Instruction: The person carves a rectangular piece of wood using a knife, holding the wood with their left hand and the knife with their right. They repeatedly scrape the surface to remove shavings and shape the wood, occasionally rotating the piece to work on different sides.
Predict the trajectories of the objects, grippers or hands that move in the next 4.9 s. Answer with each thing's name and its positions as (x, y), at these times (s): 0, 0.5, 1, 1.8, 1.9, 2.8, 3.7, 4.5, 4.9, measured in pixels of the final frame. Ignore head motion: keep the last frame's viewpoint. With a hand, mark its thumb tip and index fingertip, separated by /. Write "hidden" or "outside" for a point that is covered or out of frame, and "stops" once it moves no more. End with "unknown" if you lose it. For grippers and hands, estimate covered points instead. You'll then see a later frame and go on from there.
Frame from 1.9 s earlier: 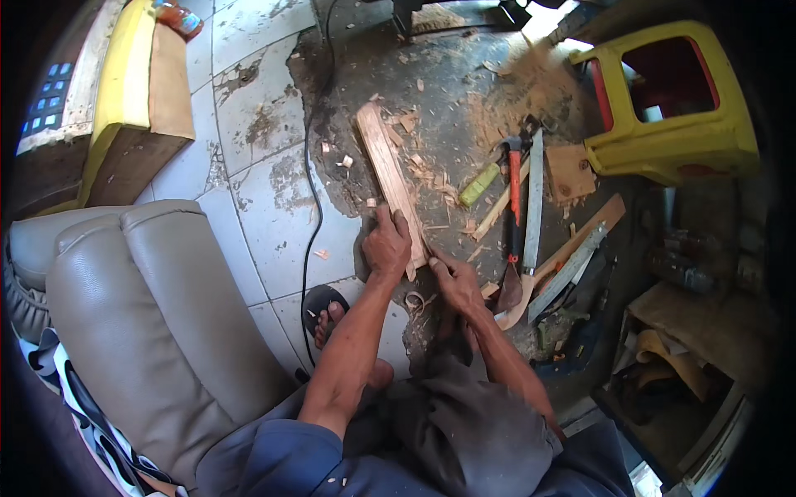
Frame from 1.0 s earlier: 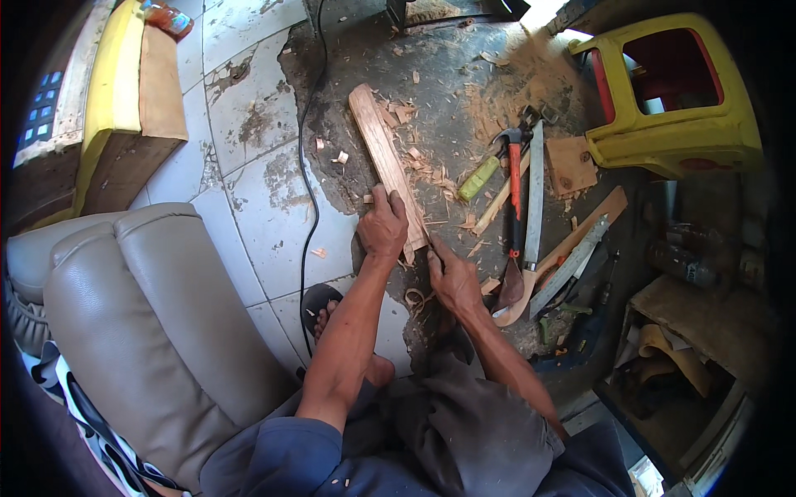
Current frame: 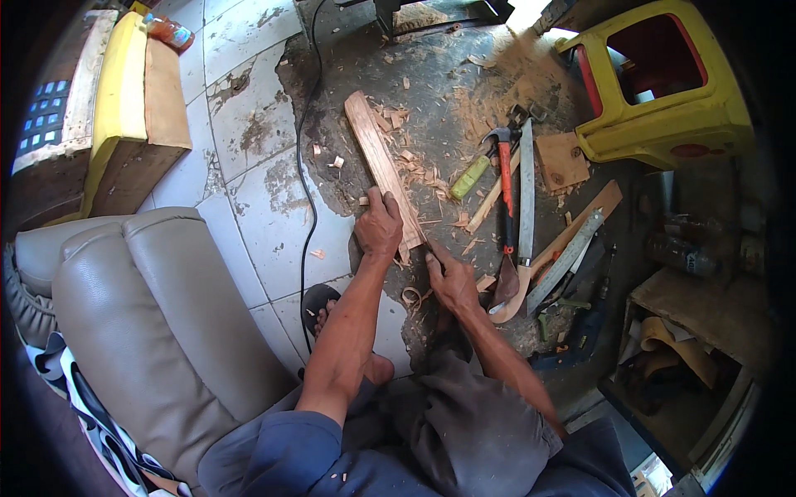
small wooden-handled carving knife: (428, 246) (428, 249) (432, 241) (427, 261) (429, 257) (418, 238) (406, 209) (424, 202) (412, 190)
left hand: (389, 194)/(379, 194) (392, 197)/(381, 196) (388, 193)/(375, 189) (405, 197)/(389, 195) (411, 194)/(394, 194) (387, 195)/(386, 202) (382, 195)/(378, 198) (381, 195)/(374, 206) (391, 191)/(386, 209)
right hand: (432, 259)/(433, 242) (431, 262)/(432, 242) (438, 255)/(441, 232) (433, 271)/(432, 254) (433, 268)/(431, 251) (424, 247)/(419, 231) (415, 216)/(409, 207) (430, 213)/(427, 197) (424, 202)/(421, 191)

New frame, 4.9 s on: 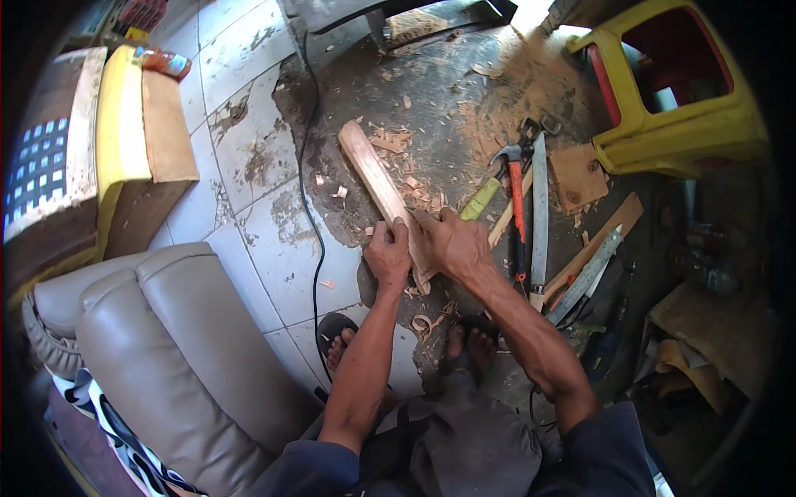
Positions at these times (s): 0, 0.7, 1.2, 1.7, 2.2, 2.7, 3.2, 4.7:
long pale wood piece: (387, 199) (390, 199) (378, 219) (379, 226) (359, 216) (432, 214) (426, 220) (397, 217)
small wooden-handled carving knife: (418, 219) (448, 290) (448, 269) (478, 287) (435, 300) (486, 182) (512, 216) (422, 273)
left hand: (397, 218)/(394, 236) (398, 214)/(394, 230) (373, 235)/(386, 225) (363, 229)/(394, 212) (365, 232)/(393, 234) (442, 288)/(433, 245) (434, 282)/(424, 246) (393, 231)/(396, 238)
right hand: (430, 232)/(427, 219) (460, 289)/(465, 278) (425, 281)/(451, 278) (455, 296)/(460, 285) (413, 312)/(427, 300) (459, 190)/(477, 190) (504, 218)/(501, 223) (425, 281)/(428, 259)

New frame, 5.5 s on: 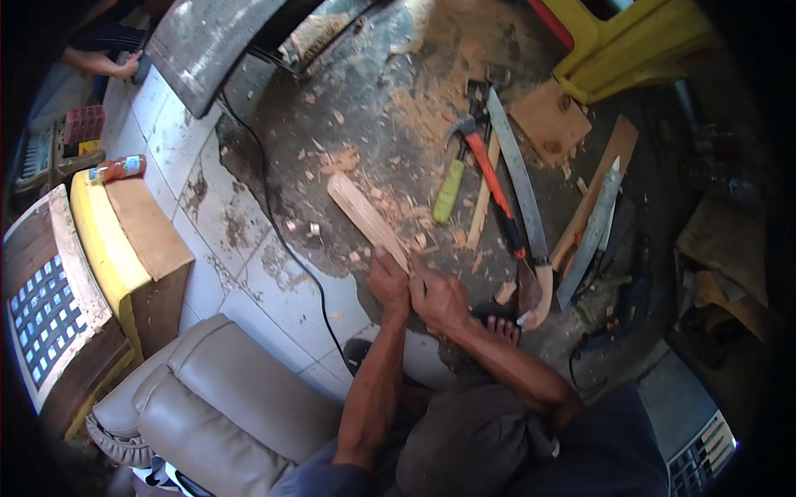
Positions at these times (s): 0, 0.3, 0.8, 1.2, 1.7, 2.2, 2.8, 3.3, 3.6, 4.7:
small wooden-handled carving knife: (413, 271) (414, 271) (414, 278) (417, 280) (413, 268) (416, 270) (423, 283) (422, 276) (425, 284) (426, 282)
right hand: (417, 282)/(414, 259) (414, 281)/(413, 255) (413, 281)/(412, 256) (416, 282)/(414, 257) (416, 278)/(414, 253) (421, 286)/(418, 263) (424, 288)/(423, 266) (426, 286)/(423, 264) (429, 294)/(426, 273) (435, 290)/(429, 272)

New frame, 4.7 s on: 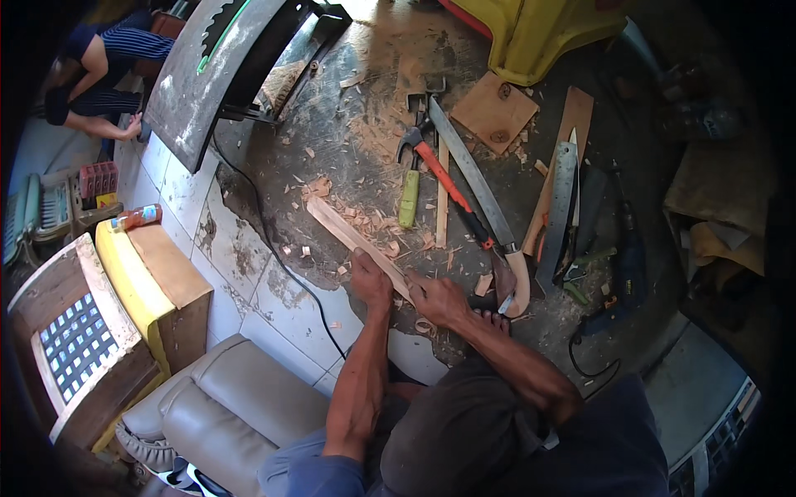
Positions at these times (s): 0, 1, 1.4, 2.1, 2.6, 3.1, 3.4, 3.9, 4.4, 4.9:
small wooden-handled carving knife: (410, 283) (413, 287) (407, 281) (391, 264) (393, 268) (391, 266) (406, 281) (416, 294) stops
right hand: (419, 289)/(413, 274) (419, 295)/(413, 275) (410, 290)/(405, 269) (398, 276)/(392, 257) (397, 276)/(392, 258) (397, 272)/(391, 253) (406, 284)/(401, 264) (418, 295)/(412, 277) stops

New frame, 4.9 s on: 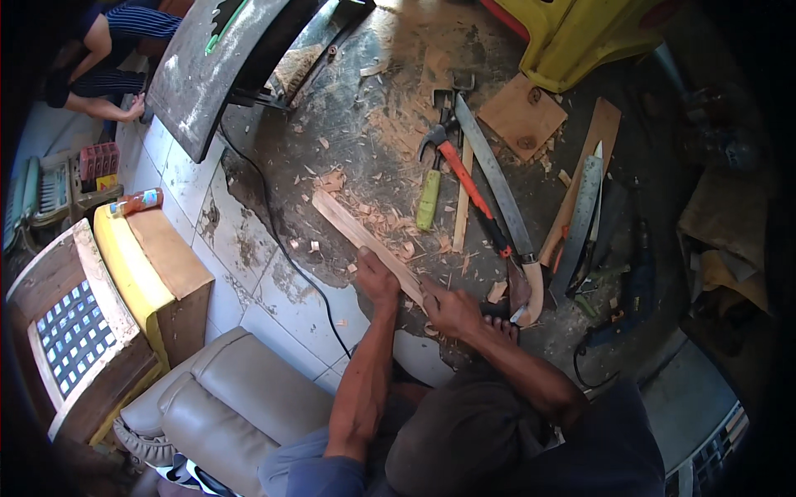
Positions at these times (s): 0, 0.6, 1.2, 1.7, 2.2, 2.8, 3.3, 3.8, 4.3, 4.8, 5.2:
long pale wood piece: (371, 247) (382, 253) (382, 248) (384, 246) (381, 246) (384, 247) (336, 249) (304, 260) (308, 286) (378, 266) (383, 264)
small wooden-handled carving knife: (424, 291) (399, 248) (394, 244) (401, 252) (415, 265) (435, 286) (490, 251) (461, 251) (432, 253) (414, 294) (419, 281)
left hand: (365, 254)/(377, 260) (368, 250)/(373, 260) (374, 246)/(380, 256) (377, 245)/(381, 255) (375, 245)/(382, 255) (376, 244)/(383, 255) (341, 265)/(351, 254) (332, 258)/(313, 248) (345, 300)/(331, 284) (392, 274)/(393, 275) (400, 267)/(398, 273)
right hand: (429, 298)/(425, 280) (404, 252)/(401, 238) (395, 248)/(394, 236) (407, 258)/(403, 242) (420, 270)/(414, 252) (440, 293)/(435, 275) (477, 272)/(489, 265) (445, 273)/(461, 257) (414, 268)/(428, 243) (420, 299)/(422, 286) (420, 283)/(421, 274)

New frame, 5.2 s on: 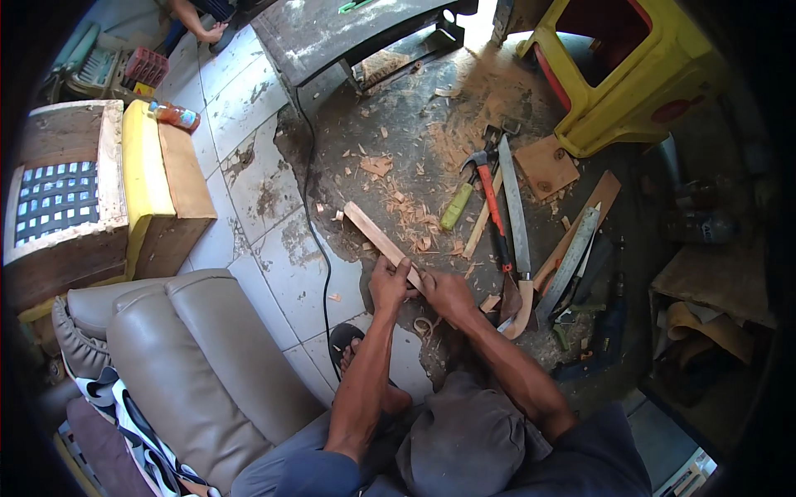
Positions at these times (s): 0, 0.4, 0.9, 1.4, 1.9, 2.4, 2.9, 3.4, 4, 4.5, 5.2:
long pale wood piece: (392, 253) (394, 265) (400, 263) (402, 281) (406, 280) (406, 269) (412, 245) (413, 231) (399, 261) (413, 271) (406, 303)
small wooden-handled carving knife: (422, 276) (441, 275) (450, 272) (467, 289) (473, 290) (472, 283) (473, 263) (474, 259) (465, 273) (472, 278) (458, 268)
left hand: (407, 260)/(402, 266) (398, 264)/(396, 264) (415, 270)/(403, 256) (357, 240)/(357, 232) (356, 245)/(358, 231) (383, 253)/(373, 232) (420, 264)/(409, 237) (430, 274)/(425, 247) (368, 250)/(367, 237) (380, 255)/(372, 246) (373, 253)/(403, 261)
right hand: (424, 277)/(424, 272) (427, 276)/(440, 272) (438, 284)/(458, 266) (454, 304)/(473, 290) (458, 306)/(478, 291) (459, 298)/(478, 284) (454, 279)/(475, 271) (454, 272)/(476, 262) (448, 291)/(464, 277) (458, 298)/(470, 286) (456, 278)/(462, 270)

